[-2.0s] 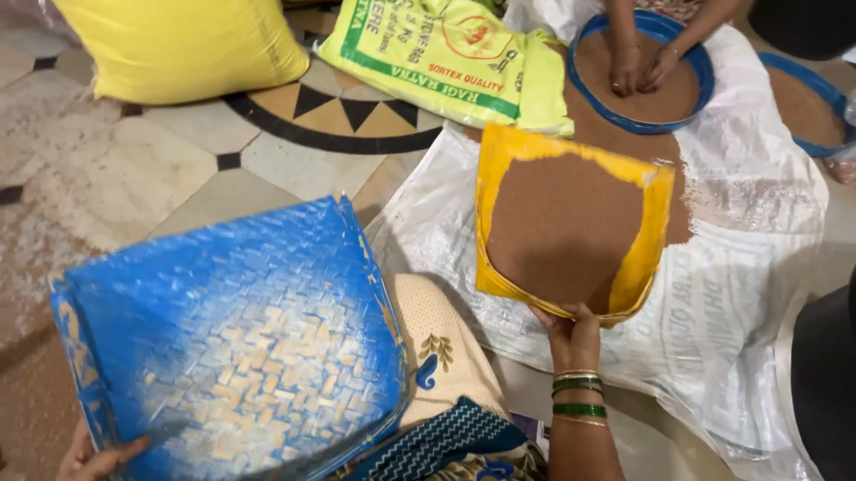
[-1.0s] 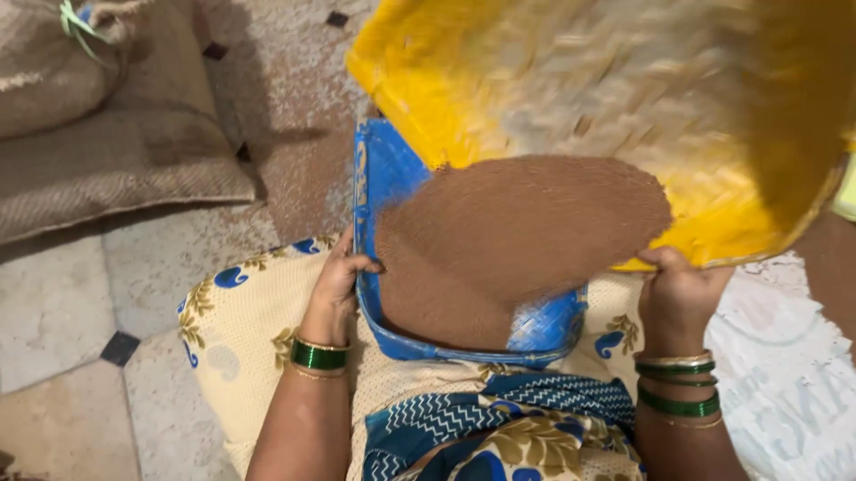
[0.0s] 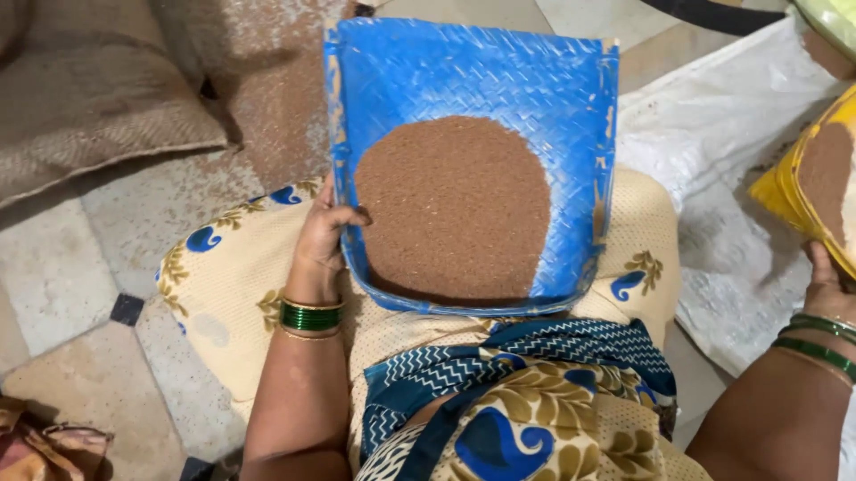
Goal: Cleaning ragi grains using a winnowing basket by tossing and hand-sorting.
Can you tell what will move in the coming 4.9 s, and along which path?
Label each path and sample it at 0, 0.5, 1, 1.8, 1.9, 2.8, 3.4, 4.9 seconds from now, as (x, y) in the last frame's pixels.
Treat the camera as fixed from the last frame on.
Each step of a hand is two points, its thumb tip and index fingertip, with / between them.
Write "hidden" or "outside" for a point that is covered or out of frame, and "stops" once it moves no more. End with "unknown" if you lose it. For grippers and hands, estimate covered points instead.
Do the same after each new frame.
blue woven winnowing basket: (471, 171) (500, 154) (491, 162) (441, 105) (441, 100) (455, 34) (438, 59) (455, 108)
yellow woven winnowing basket: (827, 180) (792, 232) stops
batch of brown ragi grains: (452, 210) (484, 198) (501, 201) (461, 85) (443, 131) (449, 68) (447, 97) (458, 137)
left hand: (363, 216)/(355, 156) (389, 226)/(376, 150) (354, 210)/(372, 186) (356, 153)/(363, 149) (354, 148)/(364, 147) (339, 140)/(348, 140) (328, 153)/(324, 149) (356, 153)/(375, 161)
right hand: outside (753, 216)/(726, 210) (608, 174)/(602, 194) (548, 130)/(549, 122) (539, 130)/(541, 121) (569, 101)/(569, 89) (562, 108)/(562, 91) (558, 124)/(551, 132)

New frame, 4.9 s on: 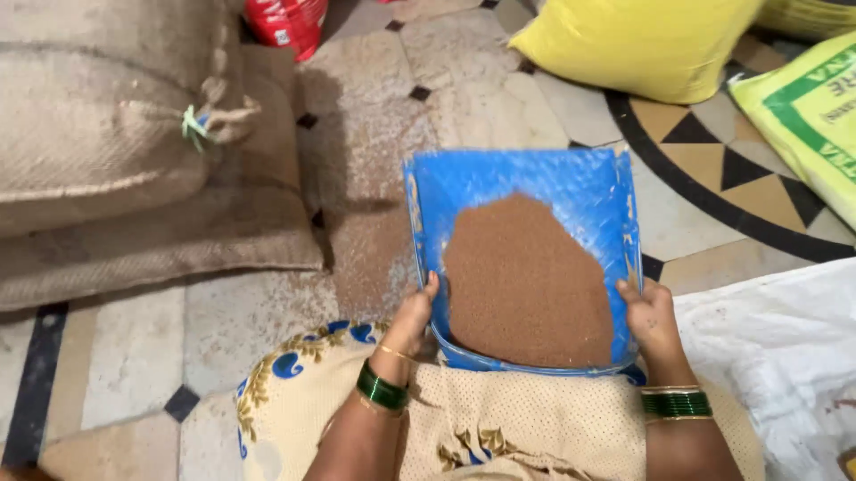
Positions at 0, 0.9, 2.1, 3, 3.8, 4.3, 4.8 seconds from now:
blue woven winnowing basket: (524, 259) (512, 244) (523, 275) (555, 203) (531, 260) (526, 268) (531, 261)
batch of brown ragi grains: (524, 285) (532, 249) (534, 293) (558, 217) (530, 283) (535, 296) (538, 289)
left hand: (430, 282)/(443, 291) (423, 267)/(434, 266) (436, 277)/(452, 282) (437, 270)/(438, 263) (444, 281)/(451, 280) stops
right hand: (621, 290)/(613, 295) (635, 267)/(631, 276) (620, 288)/(614, 288) (659, 271)/(657, 278) (624, 285)/(621, 285) (622, 285)/(619, 286) (632, 281)/(632, 279)

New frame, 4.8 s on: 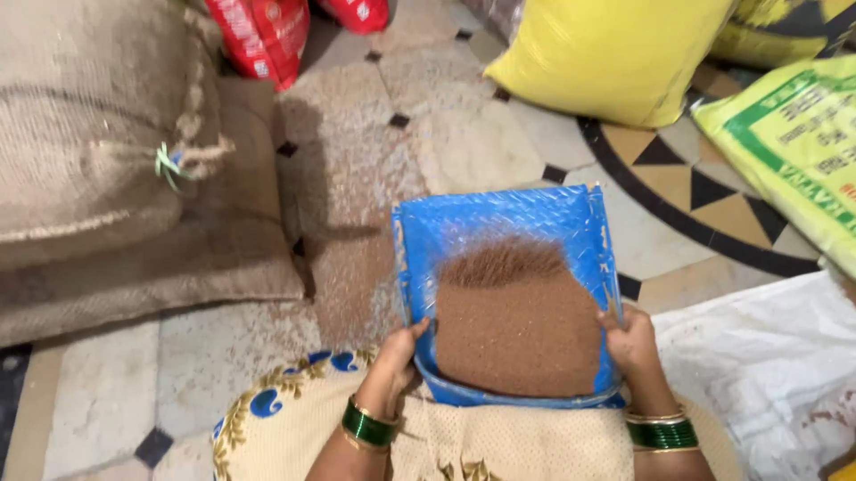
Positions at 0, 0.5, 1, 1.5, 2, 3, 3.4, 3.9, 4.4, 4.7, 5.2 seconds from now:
blue woven winnowing basket: (508, 294) (509, 284) (512, 291) (507, 290) (522, 283) (532, 273) (515, 344) (529, 389) (530, 369) stops
batch of brown ragi grains: (516, 321) (516, 299) (516, 302) (519, 305) (530, 295) (528, 295) (514, 365) (534, 426) (523, 409) stops
left hand: (426, 315)/(434, 311) (426, 309)/(432, 303) (426, 316)/(431, 309) (426, 324)/(436, 321) (421, 321)/(430, 312) (407, 314)/(419, 307) (398, 369)/(422, 362) (425, 357)/(429, 342) (435, 355)/(437, 330) stops
right hand: (606, 311)/(606, 309) (611, 300)/(611, 296) (617, 310)/(615, 309) (611, 314)/(606, 310) (624, 316)/(621, 313) (645, 316)/(637, 314) (638, 371)/(626, 382) (657, 428)/(652, 456) (529, 323)/(520, 313) (502, 283)/(489, 261) (489, 295)/(471, 270)

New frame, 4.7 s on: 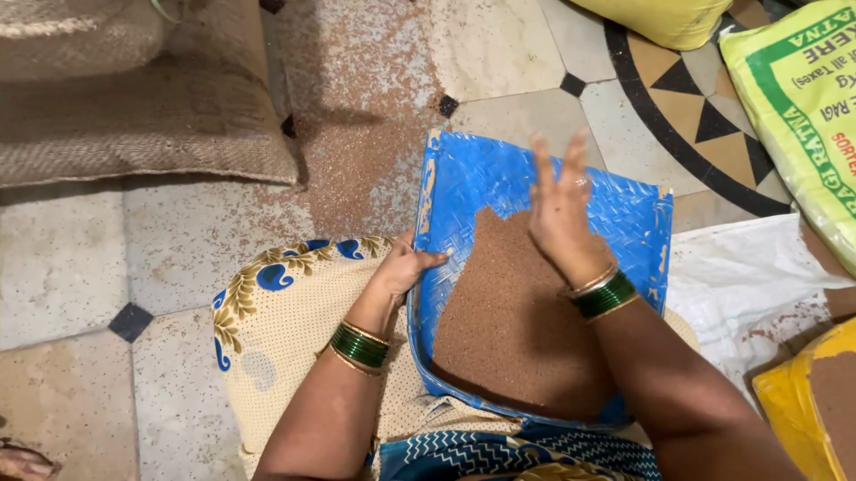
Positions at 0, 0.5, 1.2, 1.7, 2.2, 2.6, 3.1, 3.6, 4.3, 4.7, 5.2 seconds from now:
blue woven winnowing basket: (535, 278) (538, 281) (538, 279) (532, 272) (524, 265) (533, 272) (540, 281) (546, 277) (541, 277) (535, 275) (532, 278)
batch of brown ragi grains: (519, 317) (523, 320) (525, 320) (522, 310) (518, 275) (519, 280) (527, 288) (525, 287) (520, 286) stops
right hand: (527, 195)/(516, 170) (509, 207)/(494, 178) (510, 207)/(496, 177) (547, 279)/(538, 281) (592, 229)/(562, 215) (575, 290)/(549, 291) (612, 235)/(597, 220) (499, 278)/(489, 271) (506, 264)/(503, 260) (556, 282)/(528, 251) (555, 303)/(510, 282)

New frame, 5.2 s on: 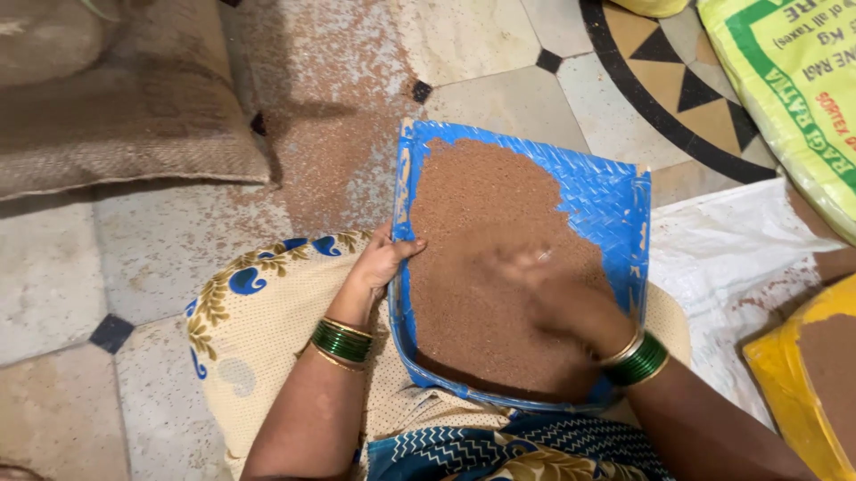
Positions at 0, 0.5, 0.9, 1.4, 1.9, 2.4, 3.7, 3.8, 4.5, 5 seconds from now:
left hand: (423, 244)/(423, 217) (427, 246)/(428, 219) (432, 246)/(427, 216) (435, 253)/(434, 221) (438, 253)/(430, 214) (437, 244)/(436, 218) (423, 237)/(422, 213) (423, 238)/(421, 213) (426, 243)/(422, 218) (434, 243)/(430, 218)
right hand: (541, 292)/(494, 273) (563, 296)/(557, 298) (587, 237)/(570, 217) (466, 243)/(453, 235) (438, 240)/(439, 230) (464, 328)/(450, 320) (557, 349)/(556, 348) (535, 338)/(517, 328) (521, 253)/(499, 233) (471, 300)/(466, 293)

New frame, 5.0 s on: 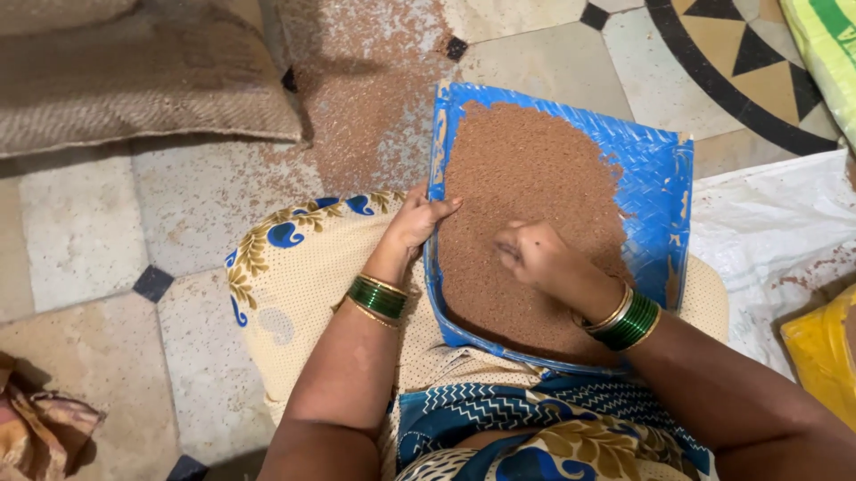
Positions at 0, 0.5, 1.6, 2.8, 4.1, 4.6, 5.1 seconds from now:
blue woven winnowing basket: (558, 230) (559, 226) (547, 229) (560, 223) (547, 221) (568, 209) (560, 223)
batch of brown ragi grains: (531, 234) (534, 230) (533, 236) (529, 221) (534, 224) (556, 216) (566, 272)
left hand: (459, 202)/(456, 177) (464, 202)/(458, 173) (458, 202)/(452, 173) (462, 198)/(459, 173) (459, 187)/(455, 178) (476, 186)/(466, 163) (421, 235)/(445, 228)
right hand: (496, 258)/(491, 251) (493, 268)/(491, 262) (627, 159)/(638, 137) (583, 332)/(569, 327) (594, 166)/(565, 145) (719, 238)/(707, 218) (690, 278)/(664, 264)

